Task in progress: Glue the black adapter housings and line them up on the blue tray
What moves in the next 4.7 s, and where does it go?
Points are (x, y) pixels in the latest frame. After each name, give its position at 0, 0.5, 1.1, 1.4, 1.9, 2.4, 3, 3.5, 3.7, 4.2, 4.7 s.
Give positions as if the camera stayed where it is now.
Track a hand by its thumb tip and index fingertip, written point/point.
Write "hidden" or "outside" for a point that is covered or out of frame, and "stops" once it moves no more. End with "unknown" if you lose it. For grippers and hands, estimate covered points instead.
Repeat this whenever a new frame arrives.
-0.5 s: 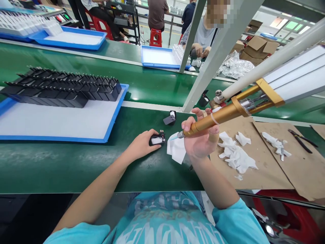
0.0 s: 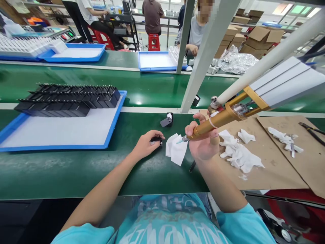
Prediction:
gold and silver glue dispenser: (233, 110) (243, 112) (242, 113) (242, 115) (240, 115) (243, 109) (260, 100) (259, 100) (256, 100) (254, 83) (254, 83)
black adapter housing: (156, 140) (156, 143) (158, 145) (157, 141) (138, 140) stops
open black adapter housing with white insert: (196, 101) (196, 101) (196, 101) (196, 101) (196, 101) (196, 101) (147, 94) (154, 122) stops
white wiping cloth: (176, 149) (176, 149) (176, 149) (176, 149) (176, 149) (176, 149) (176, 149) (176, 149) (176, 149) (176, 149) (173, 140)
left hand: (158, 141)/(163, 136) (160, 143)/(164, 138) (165, 146)/(163, 143) (163, 142)/(160, 141) (130, 124)/(140, 132) (146, 138)/(147, 132) (153, 100)/(141, 85) (151, 129)/(151, 106) (141, 123)/(137, 102) (142, 129)/(140, 120) (174, 138)/(172, 138)
right hand: (214, 129)/(207, 118) (217, 129)/(208, 119) (217, 129)/(207, 120) (217, 128)/(208, 120) (216, 128)/(209, 117) (211, 121)/(219, 112) (210, 120)/(225, 110) (216, 121)/(233, 110) (244, 118)/(238, 112) (263, 127)/(253, 117) (200, 132)/(187, 116)

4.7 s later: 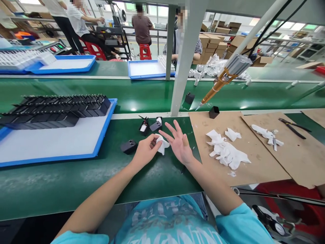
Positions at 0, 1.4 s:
white wiping cloth: (162, 144) (160, 150)
left hand: (163, 142)/(162, 141) (154, 142)/(157, 150)
right hand: (185, 133)/(174, 119) (163, 146)/(157, 141)

